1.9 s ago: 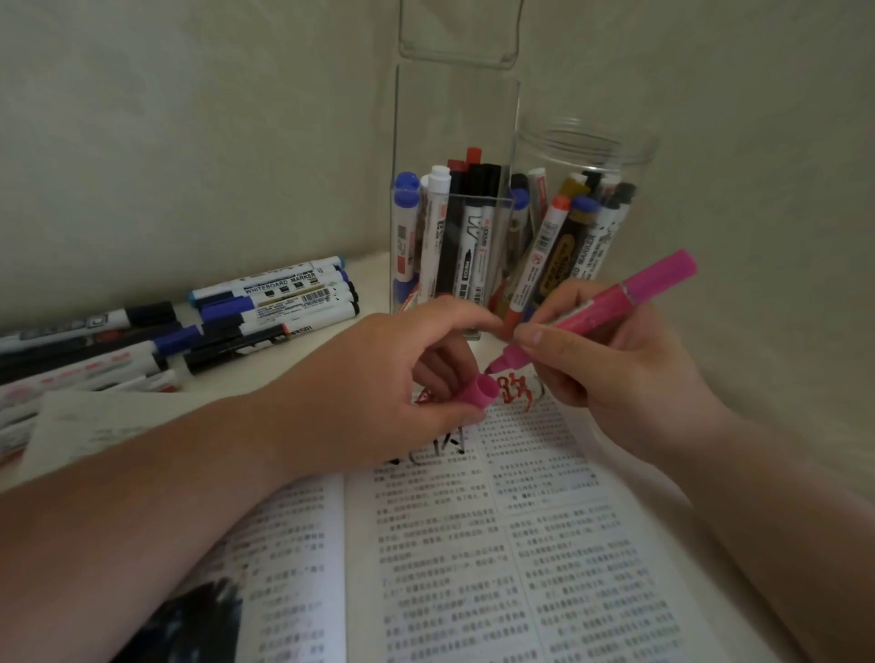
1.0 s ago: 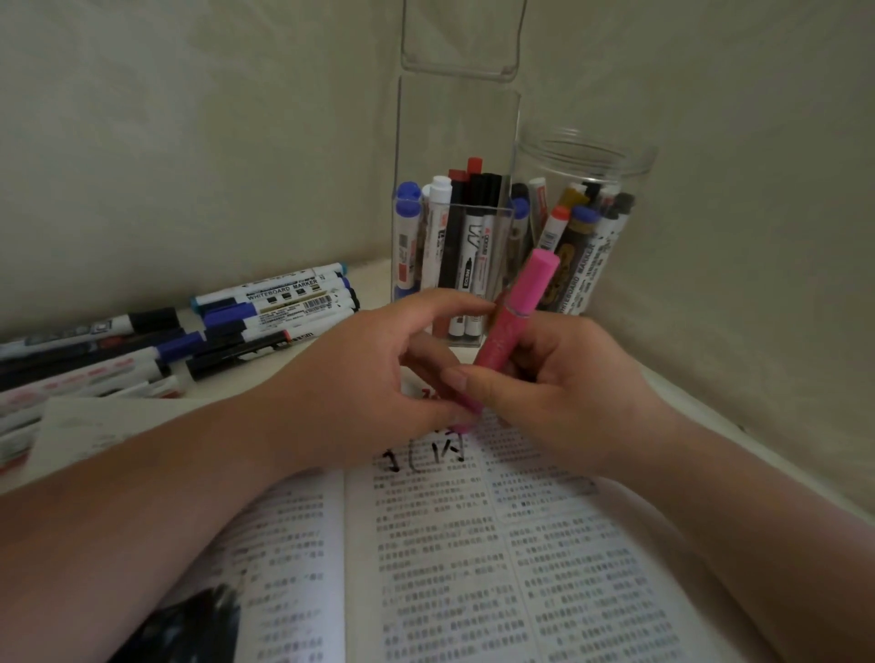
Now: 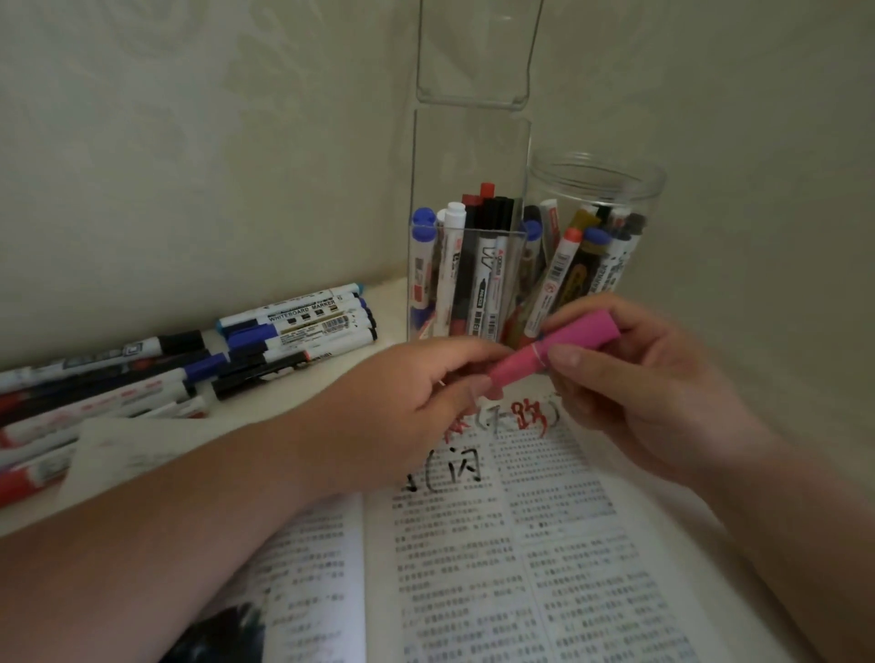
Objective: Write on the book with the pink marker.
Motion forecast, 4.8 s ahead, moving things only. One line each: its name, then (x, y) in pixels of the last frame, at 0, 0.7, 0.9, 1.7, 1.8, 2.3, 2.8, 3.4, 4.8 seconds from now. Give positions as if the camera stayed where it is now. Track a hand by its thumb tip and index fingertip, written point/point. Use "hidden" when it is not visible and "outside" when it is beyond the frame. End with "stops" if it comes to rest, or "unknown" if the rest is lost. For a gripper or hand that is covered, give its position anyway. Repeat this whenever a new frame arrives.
pink marker: (517, 365) (538, 352) (591, 336) (573, 373) (571, 380) (567, 374) (574, 371) (572, 382) (495, 378)
large pink marker cap: (581, 336) (609, 334) (638, 297) (606, 327) (615, 345) (605, 338) (610, 333) (599, 336) (507, 324)
small pink marker cap: (483, 339) (455, 376) (442, 378) (464, 395) (466, 398) (462, 396) (464, 399) (464, 400) (484, 457)
left hand: (499, 383)/(531, 370) (528, 378)/(527, 356) (487, 380)/(503, 361) (483, 408)/(494, 386) (482, 407)/(498, 388) (486, 407)/(502, 384) (488, 415)/(500, 391) (488, 409)/(488, 388) (465, 390)/(500, 314)
right hand: (561, 360)/(546, 340) (517, 362)/(500, 349) (542, 322)/(561, 355) (512, 425)/(531, 419) (507, 428)/(531, 423) (502, 418)/(538, 417) (511, 414)/(549, 414) (519, 438)/(550, 427) (454, 425)/(471, 423)

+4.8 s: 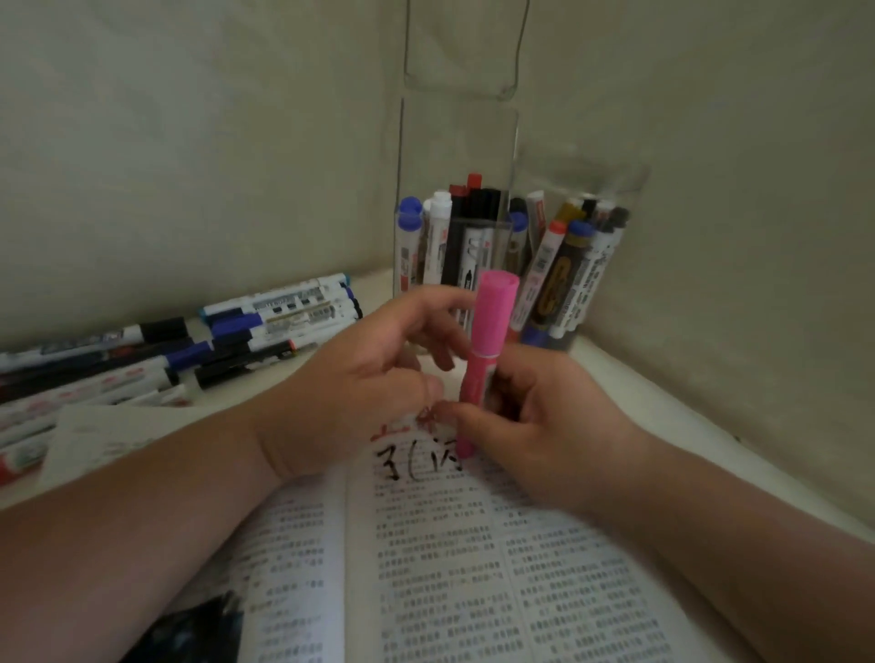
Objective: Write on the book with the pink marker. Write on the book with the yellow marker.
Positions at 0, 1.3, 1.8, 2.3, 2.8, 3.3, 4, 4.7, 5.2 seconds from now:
pink marker: (480, 366) (411, 185) stops
large pink marker cap: (492, 313) (413, 139) stops
yellow marker: (558, 235) (558, 235) (558, 235) (560, 183) (730, 5) (482, 296) (517, 365) (511, 313) (566, 368)
large yellow marker cap: (569, 211) (569, 211) (578, 169) (588, 120) (824, 3) (532, 263) (581, 393) (484, 356) (423, 333)
small yellow marker cap: hidden hidden hidden hidden (543, 120) (489, 243) (446, 340) (584, 283) (640, 339)
left hand: (448, 376)/(484, 302) (427, 308)/(412, 252) (442, 331)/(441, 272) (447, 335)/(449, 281) (459, 310)/(457, 278) (474, 337)/(489, 301) (460, 350)/(487, 322) (495, 337)/(506, 320) (437, 348)/(472, 309)
right hand: (437, 412)/(454, 409) outside (581, 146)/(616, 174) (584, 94)/(592, 94) outside (471, 309)/(462, 294) (509, 376)/(465, 354) (485, 297)/(501, 313) (522, 412)/(518, 388)

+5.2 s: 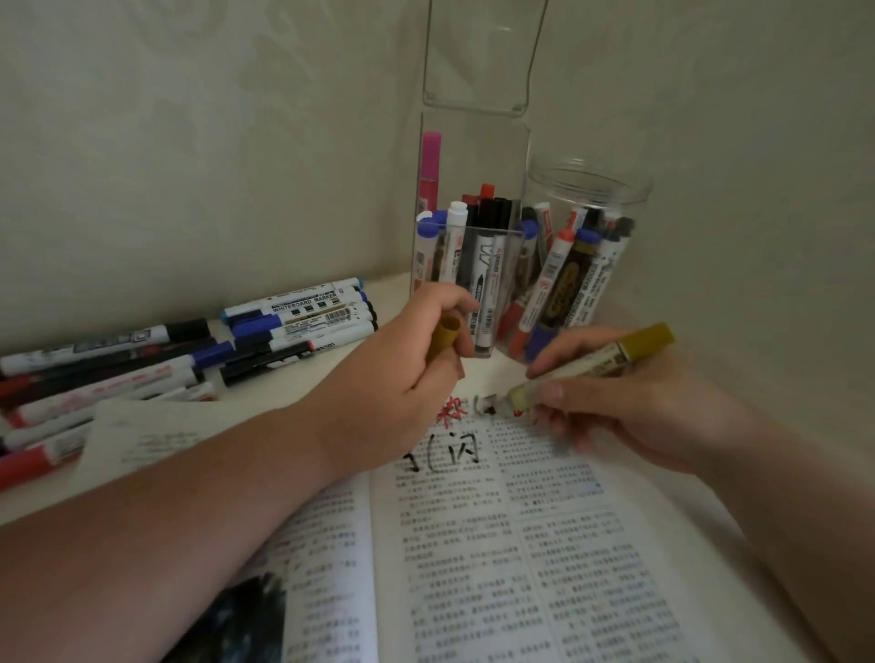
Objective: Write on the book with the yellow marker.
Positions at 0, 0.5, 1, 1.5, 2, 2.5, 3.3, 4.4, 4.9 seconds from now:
yellow marker: (581, 368) (564, 373) (566, 372) (580, 367) (575, 371) (579, 367) (624, 348) (545, 329) (543, 323)
large yellow marker cap: (443, 336) (461, 350) (461, 354) (464, 356) (469, 359) (467, 358) (474, 361) (506, 422) (500, 410)
small yellow marker cap: (647, 342) (612, 334) (616, 336) (622, 326) (620, 331) (630, 334) (677, 304) (575, 282) (571, 275)
left hand: (455, 351)/(488, 314) (487, 361)/(490, 302) (484, 365)/(489, 313) (488, 367)/(492, 320) (494, 366)/(500, 337) (486, 356)/(500, 334) (491, 362)/(503, 335) (523, 418)/(531, 313) (518, 413)/(529, 311)
right hand: (539, 409)/(532, 388) (504, 382)/(533, 397) (512, 382)/(534, 397) (519, 382)/(558, 390) (517, 384)/(545, 395) (515, 379)/(542, 386) (555, 366)/(581, 373) (515, 339)/(498, 349) (518, 337)/(507, 347)

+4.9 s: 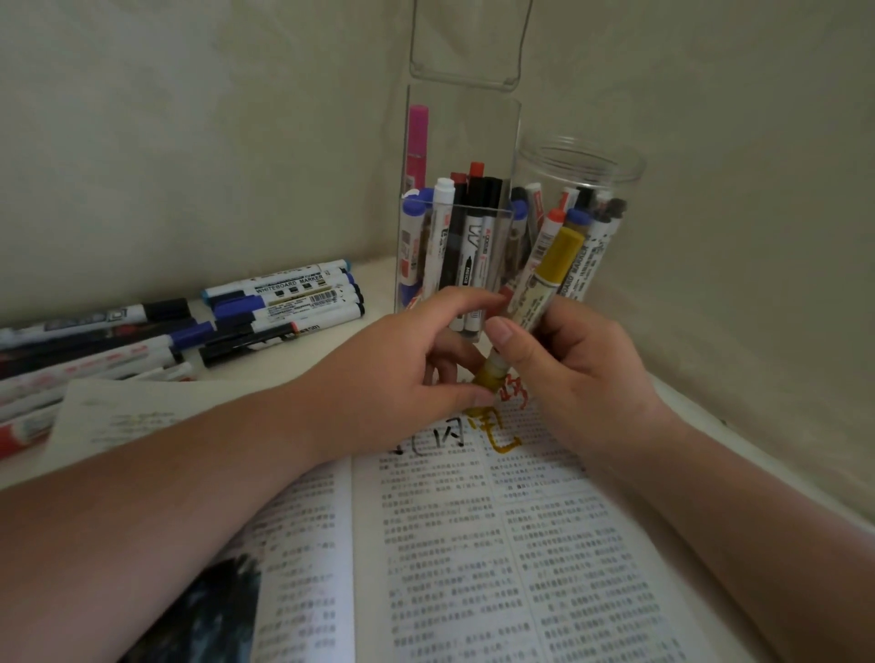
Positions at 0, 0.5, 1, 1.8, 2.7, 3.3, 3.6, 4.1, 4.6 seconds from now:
yellow marker: (529, 303) (547, 293) (496, 328) (500, 341) (533, 326) (617, 347) (615, 354) (643, 338) (609, 356)
large yellow marker cap: (481, 390) (483, 385) (476, 398) hidden (601, 301) (671, 316) (657, 313) (691, 303) (652, 324)
small yellow marker cap: (559, 254) (583, 238) (509, 274) (460, 283) (451, 330) (446, 357) (451, 359) (458, 363) (470, 366)
left hand: (502, 395)/(515, 291) (500, 398)/(517, 301) (489, 401)/(502, 296) (479, 308)/(478, 290) (518, 355)/(520, 335) (479, 370)/(500, 327) (482, 374)/(509, 363) (476, 366)/(501, 343) (478, 379)/(493, 354)
right hand: (502, 317)/(494, 329) (510, 309)/(492, 309) (460, 355)/(472, 372) (479, 374)/(493, 368) (522, 325)/(514, 322) (544, 415)/(552, 380) (554, 400)/(554, 393) (580, 374)/(591, 368) (542, 394)/(554, 389)

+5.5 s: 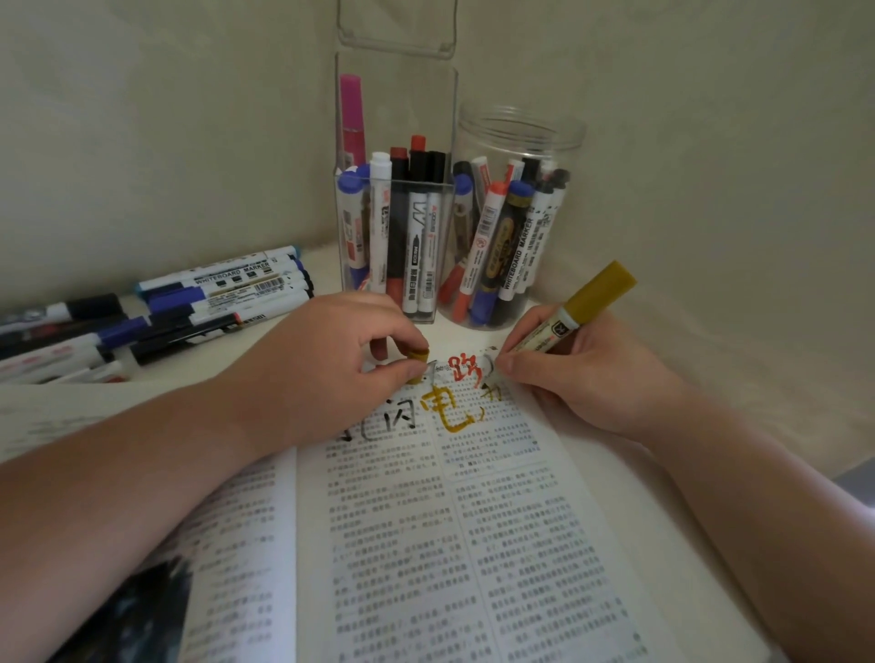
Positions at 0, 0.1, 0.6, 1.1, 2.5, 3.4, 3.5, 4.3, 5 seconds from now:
yellow marker: (558, 325) (559, 327) (567, 321) (565, 327) (573, 332) (579, 326) (580, 322) (502, 277) (439, 310)
large yellow marker cap: (599, 293) (600, 295) (610, 289) (604, 289) (607, 286) (607, 281) (603, 274) (547, 233) (459, 267)
small yellow marker cap: (416, 360) (416, 358) (417, 358) (416, 357) hidden (398, 359) (400, 358) (427, 372) (405, 262)
left hand: (428, 362)/(433, 348) (428, 363)/(432, 349) (428, 364)/(433, 346) (427, 364)/(433, 346) (418, 361)/(426, 359) (407, 364)/(444, 330) (408, 364)/(446, 325) (434, 391)/(451, 277) (440, 374)/(442, 258)
right hand: (494, 359)/(506, 357) (493, 361)/(504, 359) (503, 358)/(513, 352) (504, 368)/(518, 364) (516, 384)/(528, 377) (531, 381)/(541, 377) (537, 375)/(548, 370) (451, 325)/(449, 322) (403, 352)/(410, 346)

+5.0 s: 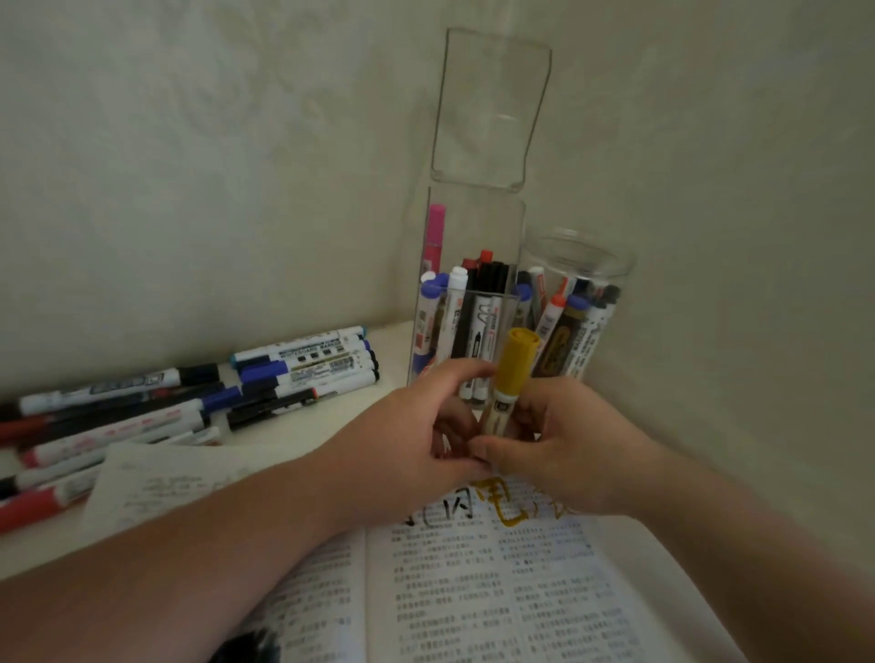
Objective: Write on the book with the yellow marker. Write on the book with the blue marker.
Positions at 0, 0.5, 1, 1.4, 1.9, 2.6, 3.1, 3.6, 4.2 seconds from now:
yellow marker: (502, 405) (549, 184) (474, 332) stops
large yellow marker cap: (515, 361) (597, 117) (491, 292) stops
small yellow marker cap: (485, 369) (486, 263) (449, 378) (449, 378) (449, 378) hidden hidden hidden hidden
blue marker with black and gold barrel: (559, 344) (559, 344) (559, 344) (559, 344) (559, 344) (545, 338) (532, 324) (596, 200) (480, 337)
left hand: (501, 466)/(509, 361) (469, 391)/(452, 347) (459, 392)/(453, 359) (460, 394)/(459, 363) (460, 397)/(460, 366) (457, 400)/(465, 385) (458, 400)/(464, 398) (460, 398)/(466, 394) (461, 368)/(489, 350)
right hand: (466, 441)/(472, 435) (550, 176)/(609, 75) (496, 174)/(490, 220) (508, 233)/(556, 289) (510, 241)/(539, 299) (536, 285)/(541, 280) (529, 284)/(553, 280) (608, 154)/(620, 143) (463, 322)/(483, 323)

